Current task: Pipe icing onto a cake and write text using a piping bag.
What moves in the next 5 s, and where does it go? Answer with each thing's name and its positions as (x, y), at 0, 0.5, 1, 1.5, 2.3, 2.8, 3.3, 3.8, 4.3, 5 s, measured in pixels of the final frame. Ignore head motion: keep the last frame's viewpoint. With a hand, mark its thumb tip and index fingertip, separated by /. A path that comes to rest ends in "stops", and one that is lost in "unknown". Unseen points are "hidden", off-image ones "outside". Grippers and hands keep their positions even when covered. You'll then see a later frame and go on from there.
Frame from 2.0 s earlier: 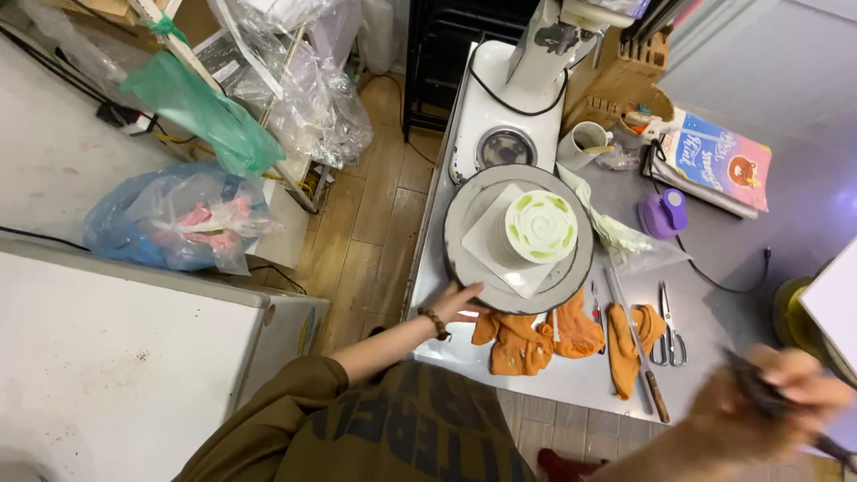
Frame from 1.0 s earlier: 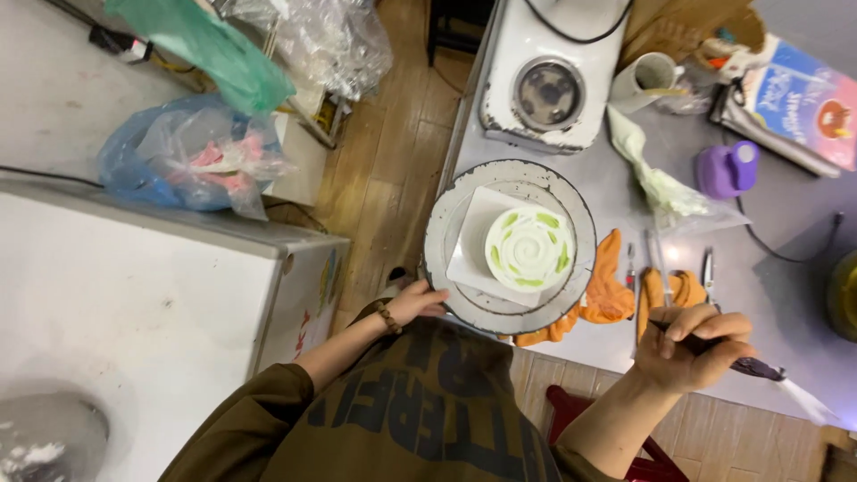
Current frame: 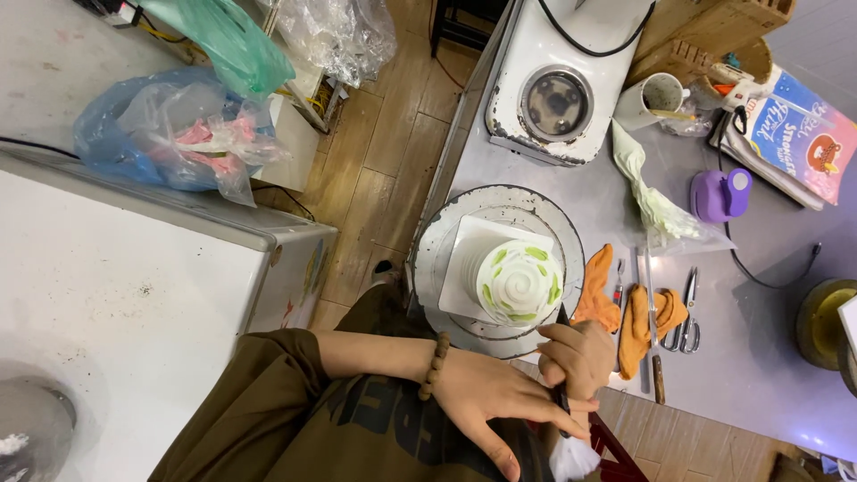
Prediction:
piping bag of dark icing: (564, 395) (563, 357) (591, 292) (572, 274) (566, 272) (550, 297) (535, 289) (532, 288) (560, 334) (555, 323)
left hand: (507, 476)/(575, 435) (535, 458)/(592, 398) (585, 416)/(615, 325) (572, 387)/(594, 293) (571, 384)/(592, 291) (545, 411)/(582, 324) (534, 397)/(569, 309) (534, 395)/(567, 307) (530, 447)/(592, 365) (542, 422)/(588, 342)
right hand: (539, 342)/(546, 340) (523, 306)/(541, 297) (571, 235)/(557, 259) (553, 213)/(543, 237) (548, 212)/(540, 236) (519, 248)/(516, 265) (505, 245)/(508, 259) (499, 249)/(504, 259) (543, 280)/(535, 285) (539, 273)/(529, 292)

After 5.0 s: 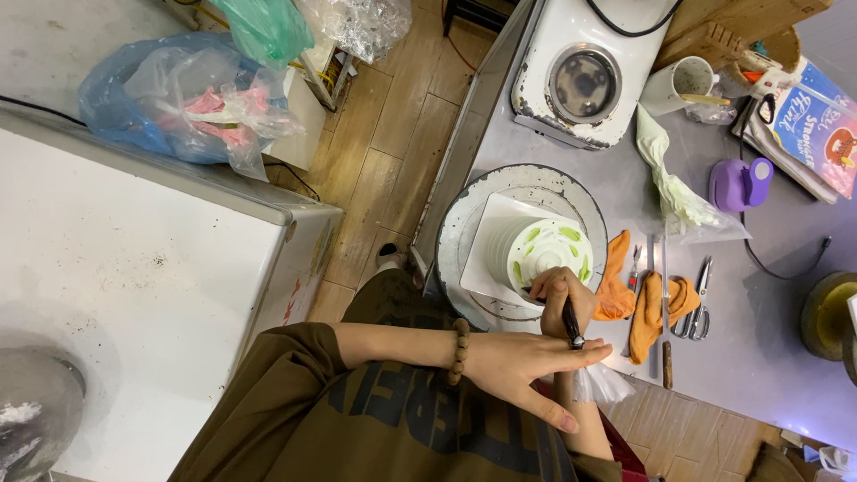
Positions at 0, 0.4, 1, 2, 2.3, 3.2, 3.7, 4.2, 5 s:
piping bag of dark icing: (572, 325) (570, 325) (602, 356) (601, 357) (631, 353) (630, 347) (633, 301) (625, 289) (618, 335)
left hand: (560, 427)/(606, 346) (562, 426)/(605, 346) (562, 444)/(619, 389) (567, 439)/(620, 393) (564, 441)/(617, 386) (566, 434)/(612, 374) (562, 427)/(600, 357) (563, 424)/(598, 356) (567, 450)/(623, 394)
right hand: (560, 275)/(545, 292) (560, 275)/(542, 289) (612, 329)/(578, 316) (617, 331)/(582, 319) (651, 333)/(609, 310) (649, 320)/(608, 304) (646, 258)/(611, 263) (634, 246)/(604, 255) (605, 281)/(595, 271)

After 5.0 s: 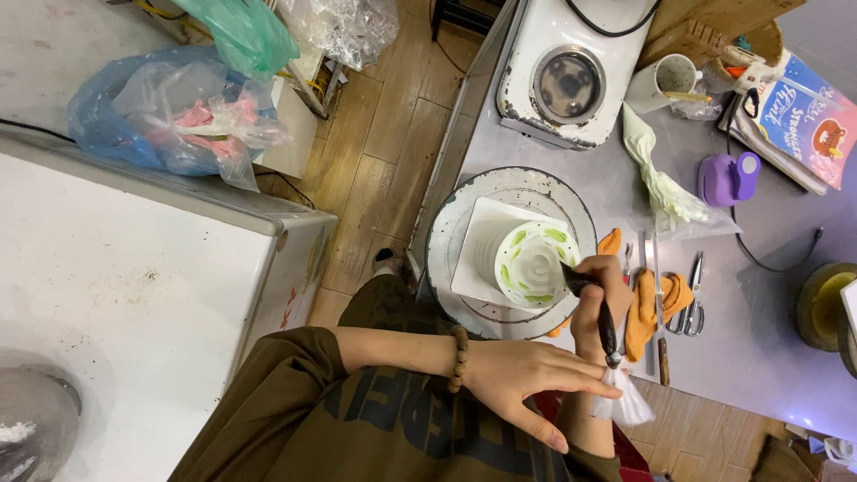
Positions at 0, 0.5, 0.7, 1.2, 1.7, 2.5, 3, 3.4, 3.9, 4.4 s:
piping bag of dark icing: (607, 332) (582, 303) (579, 300) (578, 299) (577, 300) (580, 298) (584, 299) (582, 296) (581, 295) (585, 301)
left hand: (554, 449)/(610, 391) (564, 417)/(604, 355) (563, 413)/(602, 350) (562, 411)/(602, 347) (562, 413)/(602, 348) (563, 412)/(604, 349) (565, 414)/(605, 350) (565, 411)/(605, 346) (565, 411)/(605, 346) (565, 418)/(607, 357)
right hand: (591, 279)/(583, 268) (560, 248)/(554, 258) (555, 244)/(552, 256) (555, 242)/(557, 255) (551, 246)/(556, 260) (556, 243)/(559, 258) (561, 243)/(563, 258) (559, 242)/(562, 256) (557, 243)/(565, 259) (563, 251)/(563, 262)

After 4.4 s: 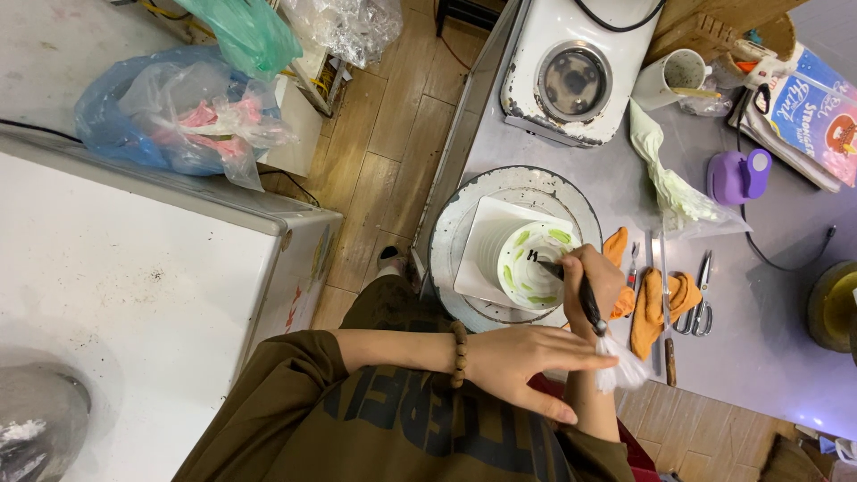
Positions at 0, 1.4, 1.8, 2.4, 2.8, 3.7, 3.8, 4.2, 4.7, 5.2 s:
piping bag of dark icing: (589, 304) (588, 311) (589, 312) (601, 327) (593, 320) (589, 318) (589, 318) (590, 313) (589, 314) (608, 337)
left hand: (567, 423)/(611, 361) (563, 429)/(609, 371) (566, 429)/(611, 370) (560, 444)/(613, 394) (564, 441)/(615, 384) (562, 438)/(612, 380) (562, 439)/(612, 381) (563, 437)/(612, 379) (563, 438)/(613, 378) (562, 459)/(623, 409)
right hand: (567, 253)/(567, 264) (559, 255)/(564, 267) (565, 254)/(570, 266) (583, 269)/(577, 271) (571, 263)/(568, 271) (562, 264)/(571, 277) (564, 263)/(572, 275) (564, 258)/(574, 269) (563, 258)/(576, 272) (588, 279)/(585, 274)

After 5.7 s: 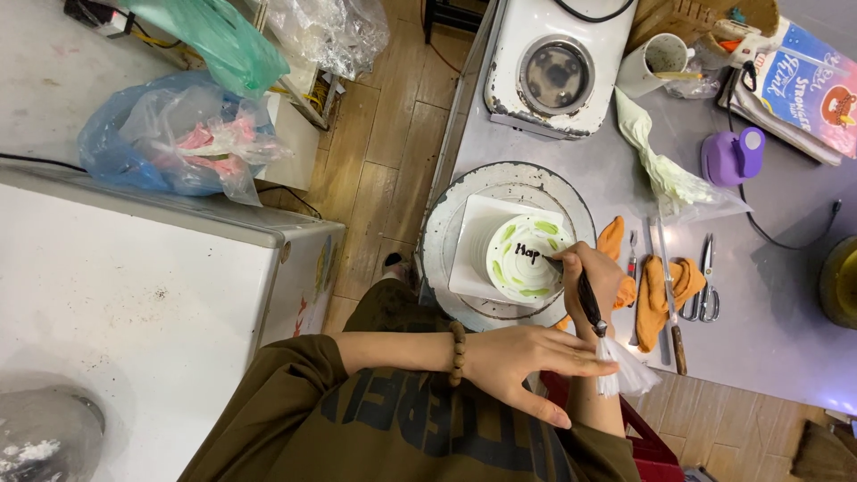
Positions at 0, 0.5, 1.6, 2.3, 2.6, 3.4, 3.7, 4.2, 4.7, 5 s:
piping bag of dark icing: (589, 303) (589, 304) (588, 299) (599, 312) (593, 307) (592, 306) (592, 304) (590, 308) (596, 320) (623, 385)
left hand: (559, 425)/(608, 367) (559, 426)/(608, 368) (559, 423)/(606, 363) (557, 432)/(609, 377) (557, 431)/(609, 373) (558, 428)/(608, 370) (560, 429)/(608, 369) (560, 431)/(610, 373) (555, 440)/(607, 393) (545, 391)/(556, 373)
right hand: (566, 249)/(560, 259) (566, 251)/(563, 263) (565, 245)/(566, 258) (579, 259)/(576, 259) (570, 252)/(574, 265) (567, 251)/(578, 266) (567, 252)/(579, 268) (565, 253)/(579, 270) (576, 265)/(579, 276) (615, 349)/(581, 329)

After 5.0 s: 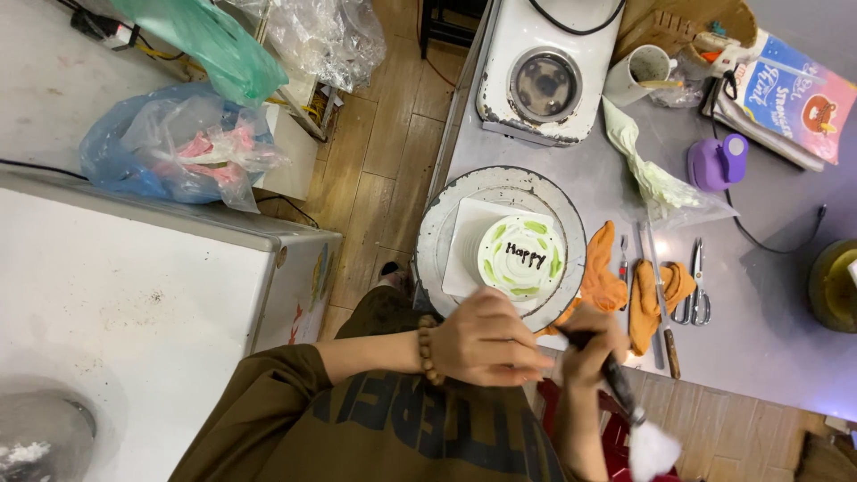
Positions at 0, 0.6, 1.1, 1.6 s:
piping bag of dark icing: (617, 382) (596, 410) (621, 416) (640, 433)
left hand: (538, 387)/(548, 368) (525, 382)/(528, 367) (521, 372)/(519, 363) (484, 337)/(485, 329)
right hand: (608, 345)/(575, 327) (602, 388)/(554, 367) (629, 400)/(576, 380) (638, 392)/(598, 370)

